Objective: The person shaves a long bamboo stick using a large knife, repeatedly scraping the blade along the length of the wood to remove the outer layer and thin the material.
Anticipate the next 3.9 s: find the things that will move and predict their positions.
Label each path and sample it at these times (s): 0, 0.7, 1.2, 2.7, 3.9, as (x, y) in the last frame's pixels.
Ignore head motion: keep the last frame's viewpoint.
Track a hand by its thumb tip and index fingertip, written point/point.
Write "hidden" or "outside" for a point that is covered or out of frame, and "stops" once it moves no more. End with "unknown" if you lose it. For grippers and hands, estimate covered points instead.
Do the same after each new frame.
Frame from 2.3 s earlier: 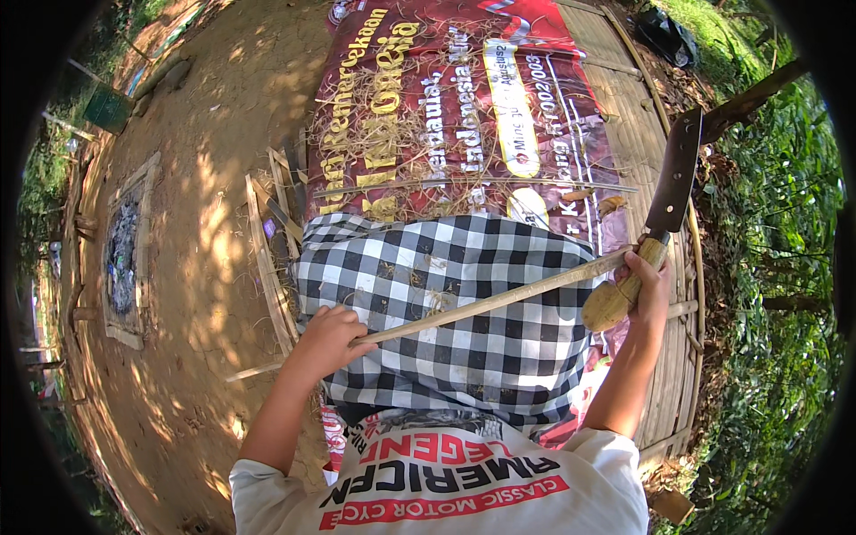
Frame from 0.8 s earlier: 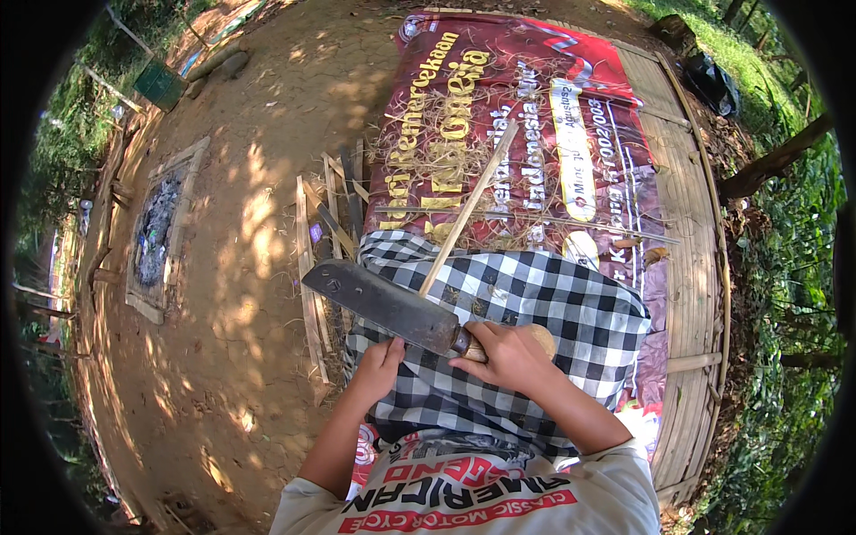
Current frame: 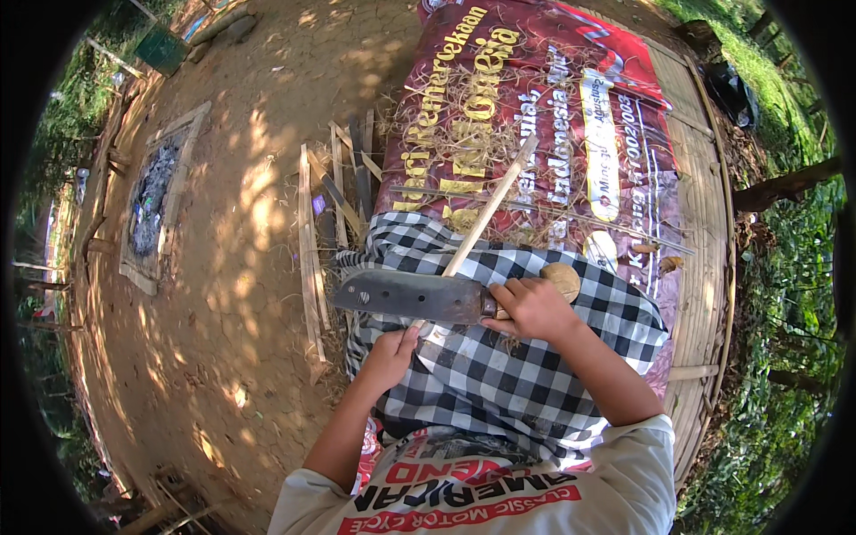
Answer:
large knife with wooden handle: (444, 300) (613, 189) (446, 271) (552, 229) (496, 280)
long thin bamboo stick: (452, 267) (451, 271) (451, 262) (461, 288) (450, 288)
right hand: (487, 321)/(502, 294) (626, 238)/(643, 227) (507, 312)/(510, 280) (569, 293)/(576, 266) (527, 336)/(534, 303)

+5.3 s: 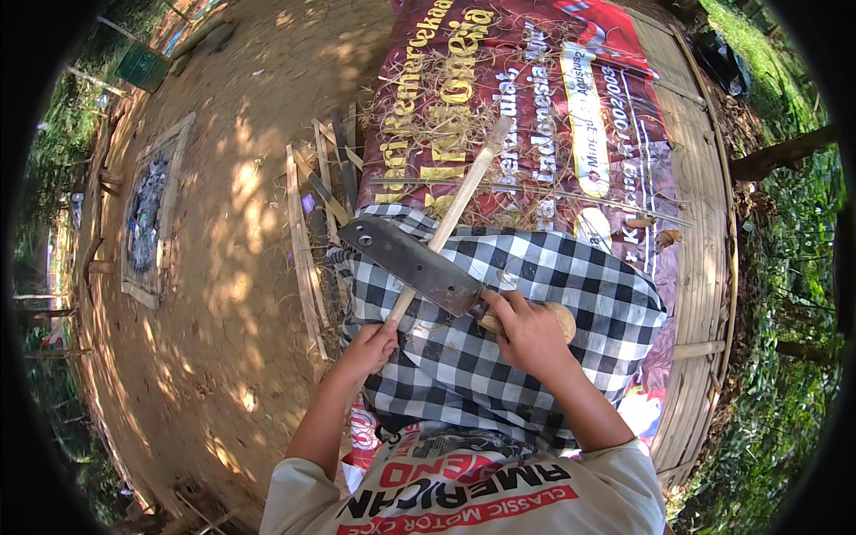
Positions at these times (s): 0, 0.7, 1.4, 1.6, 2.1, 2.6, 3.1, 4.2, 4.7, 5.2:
large knife with wooden handle: (444, 284) (415, 288) (444, 285) (452, 287) (435, 284) (456, 250) (458, 244) (453, 253) (455, 235) (488, 194)
long thin bamboo stick: (423, 266) (412, 277) (419, 281) (423, 284) (412, 281) (411, 277) (413, 268) (414, 266) stops
left hand: (394, 318)/(385, 348) (380, 307)/(366, 338) (388, 310)/(373, 340) (392, 312)/(376, 341) (381, 316)/(368, 347) (381, 317)/(367, 348) stops
right hand: (506, 332)/(494, 293) (456, 318)/(469, 284) (492, 309)/(498, 274) (497, 310)/(505, 273) (478, 312)/(489, 279) (489, 285)/(505, 254) (491, 279)/(506, 248) (491, 282)/(503, 249) (492, 263)/(503, 231) (514, 225)/(529, 200)

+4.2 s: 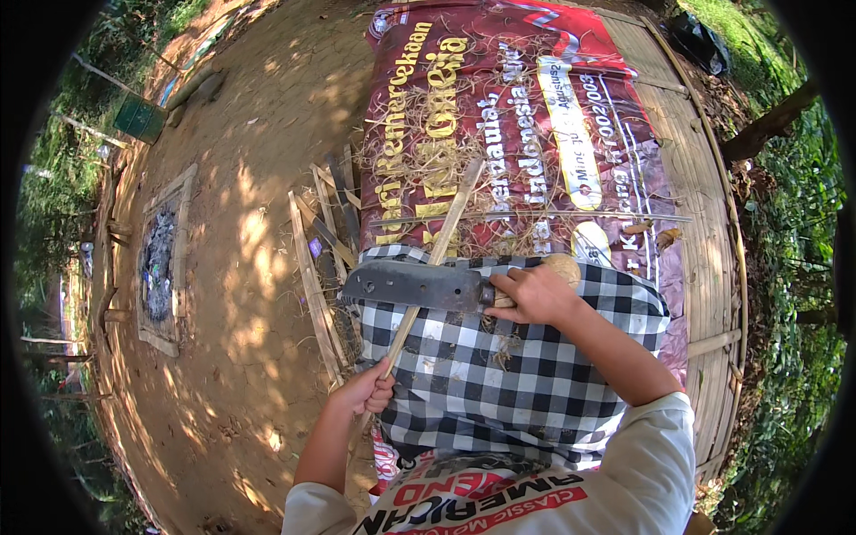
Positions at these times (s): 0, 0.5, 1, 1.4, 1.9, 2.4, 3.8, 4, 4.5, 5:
large knife with wooden handle: (451, 288) (451, 269) (479, 226) (456, 269) (488, 214) (530, 170) (424, 340) (457, 296) (418, 350) (504, 222)
long thin bamboo stick: (417, 302) (414, 299) (417, 297) (419, 293) (422, 288) (421, 290) (429, 326) (430, 328) (431, 327) (423, 330)
right hand: (490, 311)/(499, 278) (489, 292)/(498, 260) (507, 253)/(520, 226) (499, 281)/(509, 249) (522, 246)/(540, 222) (544, 206)/(566, 197) (464, 375)/(474, 341) (490, 326)/(509, 298) (455, 374)/(473, 345) (522, 268)/(545, 251)

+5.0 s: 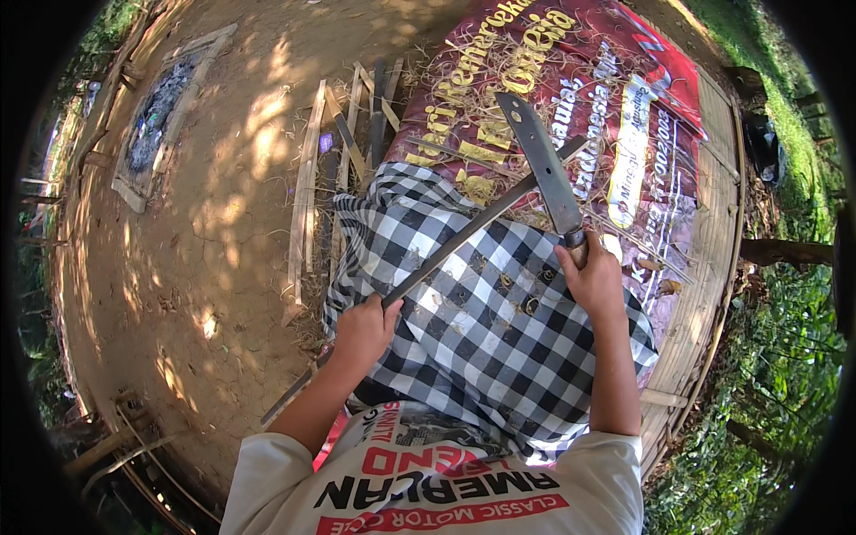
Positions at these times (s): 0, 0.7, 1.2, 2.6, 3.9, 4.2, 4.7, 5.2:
large knife with wooden handle: (558, 198) (484, 216) (459, 240) (607, 202) (638, 283) (632, 273) (402, 267) (413, 260)
long thin bamboo stick: (428, 266) (424, 261) (421, 266) (423, 255) (530, 294) (502, 282) (414, 239) (428, 244)
left hand: (398, 302)/(378, 313) (395, 301)/(377, 314) (395, 300)/(377, 312) (391, 297)/(375, 313) (497, 326)/(483, 338) (471, 313)/(458, 324) (386, 285)/(381, 288) (397, 289)/(392, 294)
right hand: (557, 248)/(581, 243) (501, 269)/(526, 253) (493, 275)/(519, 253) (609, 258)/(623, 250) (575, 330)/(580, 323) (548, 339)/(569, 328) (430, 313)/(453, 286) (445, 295)/(475, 273)

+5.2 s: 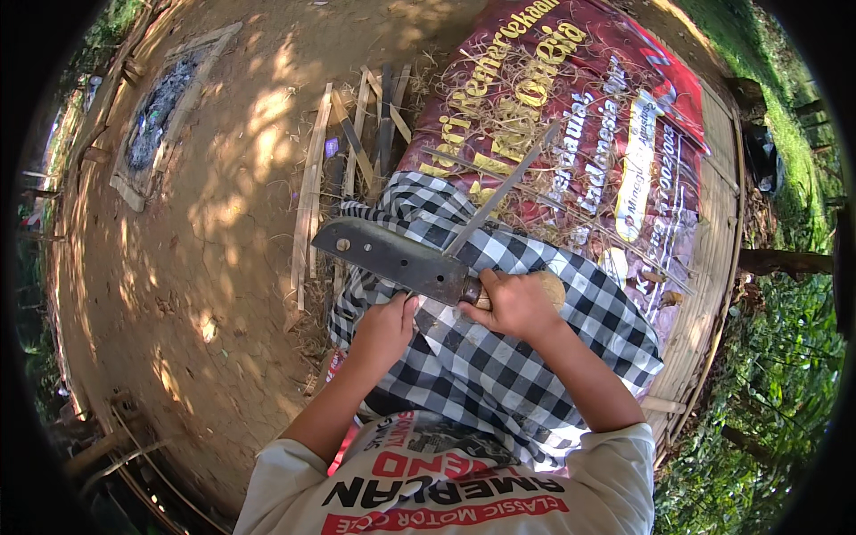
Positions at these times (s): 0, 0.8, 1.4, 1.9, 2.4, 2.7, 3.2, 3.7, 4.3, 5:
large knife with wooden handle: (431, 273) (547, 205) (505, 239) (664, 206) (525, 236) (431, 289) (446, 276) (486, 261) (444, 272) (452, 270)
long thin bamboo stick: (444, 257) (440, 268) (447, 258) (444, 262) (433, 267) (434, 262) (432, 267) (433, 275) (432, 268) (435, 265)
left hand: (414, 301)/(407, 306) (414, 301)/(406, 316) (411, 299)/(401, 310) (412, 298)/(403, 305) (406, 299)/(391, 314) stops
right hand: (462, 308)/(491, 287) (563, 254)/(588, 247) (530, 282)/(558, 263) (649, 258)/(658, 255) (552, 302)/(563, 277) (458, 333)/(480, 300) (477, 309)/(503, 290) (518, 295)/(543, 280) (478, 306)/(506, 291) (485, 296)/(513, 281)

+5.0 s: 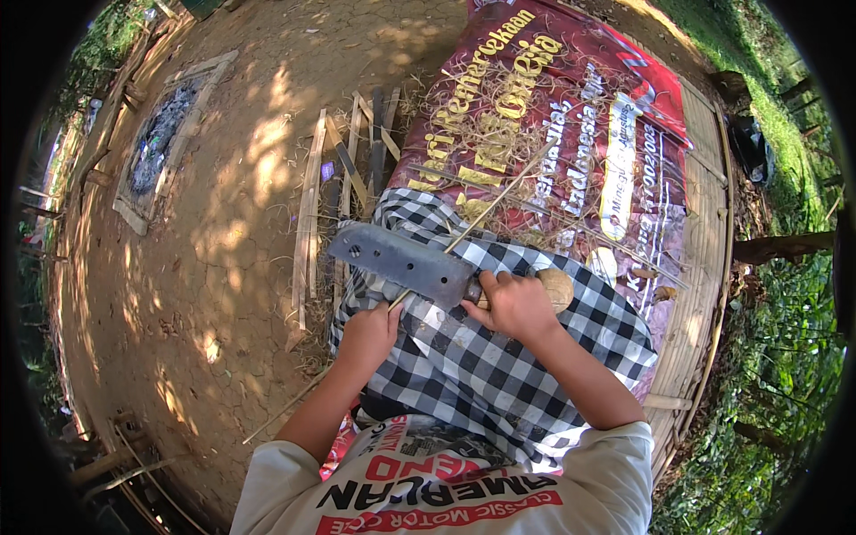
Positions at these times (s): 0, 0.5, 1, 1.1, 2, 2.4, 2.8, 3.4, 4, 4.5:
large knife with wooden handle: (437, 276) (428, 271) (518, 223) (507, 221) (448, 259) (628, 195) (563, 202) (513, 237) (469, 252) (421, 283)
long thin bamboo stick: (423, 273) (424, 272) (427, 272) (426, 269) (427, 262) (430, 254) (423, 263) (449, 271) (423, 274) (427, 268)
left hand: (399, 306)/(385, 320) (401, 302)/(385, 317) (401, 302)/(385, 314) (400, 303)/(384, 316) (392, 306)/(379, 318) (394, 303)/(381, 314) (396, 299)/(385, 316) (413, 297)/(405, 315) (390, 315)/(380, 311) (395, 315)/(383, 310)
right hand: (470, 299)/(497, 283) (461, 300)/(487, 284) (527, 258)/(554, 254) (514, 262)/(542, 258) (479, 286)/(507, 270) (618, 230)/(630, 247) (559, 259)/(573, 266) (513, 310)/(518, 304) (477, 318)/(495, 313) (446, 324)/(470, 304)

